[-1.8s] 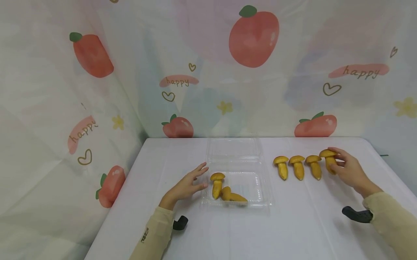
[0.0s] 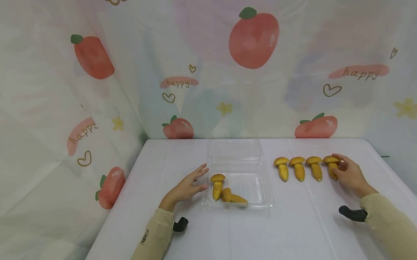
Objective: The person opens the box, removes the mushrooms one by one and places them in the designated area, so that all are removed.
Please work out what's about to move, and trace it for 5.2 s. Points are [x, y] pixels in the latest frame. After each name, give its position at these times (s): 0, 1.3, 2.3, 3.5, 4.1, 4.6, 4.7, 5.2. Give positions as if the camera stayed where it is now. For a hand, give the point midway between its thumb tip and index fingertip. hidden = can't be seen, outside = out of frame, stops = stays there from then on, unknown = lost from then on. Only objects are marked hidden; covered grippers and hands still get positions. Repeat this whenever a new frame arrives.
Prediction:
right hand: [340, 162] [349, 158] [334, 153] [298, 162] [286, 163] [278, 166] [276, 166] [262, 171]

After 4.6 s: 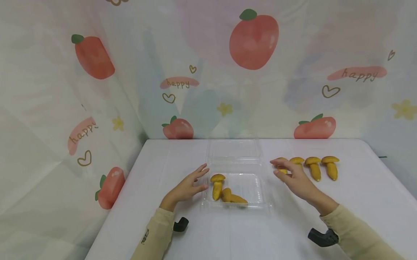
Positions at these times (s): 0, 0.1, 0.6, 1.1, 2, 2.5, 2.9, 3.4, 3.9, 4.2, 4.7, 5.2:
yellow toy mushroom: [233, 197] [233, 197] [233, 197] [233, 197] [232, 197] [233, 197] [236, 195] [238, 191] [239, 189] [240, 186] [246, 177] [256, 172]
right hand: [278, 166] [276, 166] [262, 171] [245, 183] [235, 192] [235, 194] [238, 191] [240, 183] [240, 182] [241, 178] [248, 169] [258, 164]

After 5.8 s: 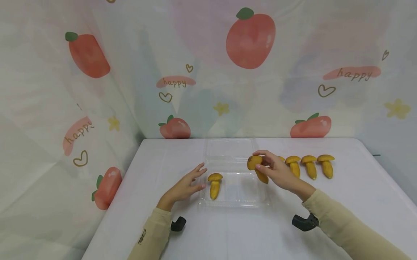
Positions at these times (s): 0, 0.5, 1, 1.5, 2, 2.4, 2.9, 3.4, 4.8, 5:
yellow toy mushroom: [259, 168] [260, 168] [265, 166] [272, 166] [282, 163] [288, 163] [297, 161] [304, 162] [324, 160] [327, 160]
right hand: [261, 161] [263, 160] [268, 158] [275, 157] [285, 153] [291, 153] [302, 151] [308, 151] [328, 148] [334, 147]

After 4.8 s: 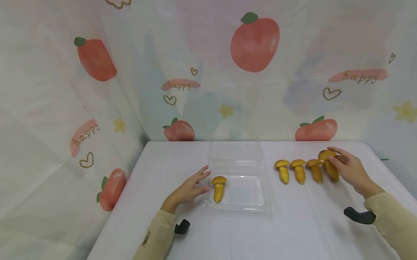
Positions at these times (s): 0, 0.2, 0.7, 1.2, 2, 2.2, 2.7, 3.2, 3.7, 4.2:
yellow toy mushroom: [330, 164] [333, 163] [343, 163] [349, 165] [353, 169] [352, 171] [351, 171] stops
right hand: [334, 151] [340, 150] [351, 153] [358, 154] [365, 158] [364, 162] [363, 162] [361, 161] stops

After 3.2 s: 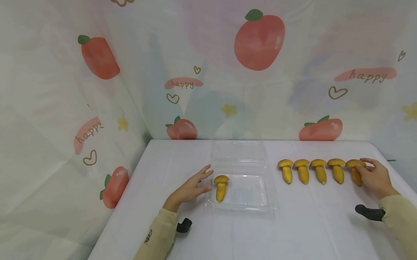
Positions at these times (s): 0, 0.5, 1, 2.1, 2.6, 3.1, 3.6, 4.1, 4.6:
right hand: [367, 162] [364, 162] [366, 161] [359, 155] [331, 159] [313, 168] [293, 172] [279, 172] [263, 176]

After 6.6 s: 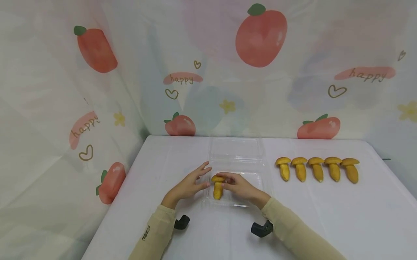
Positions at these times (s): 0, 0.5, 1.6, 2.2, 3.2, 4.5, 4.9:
yellow toy mushroom: [218, 187] [218, 188] [234, 178] [251, 173] [276, 166] [303, 167] [314, 167]
right hand: [225, 179] [226, 180] [240, 172] [256, 166] [280, 159] [309, 160] [318, 160]

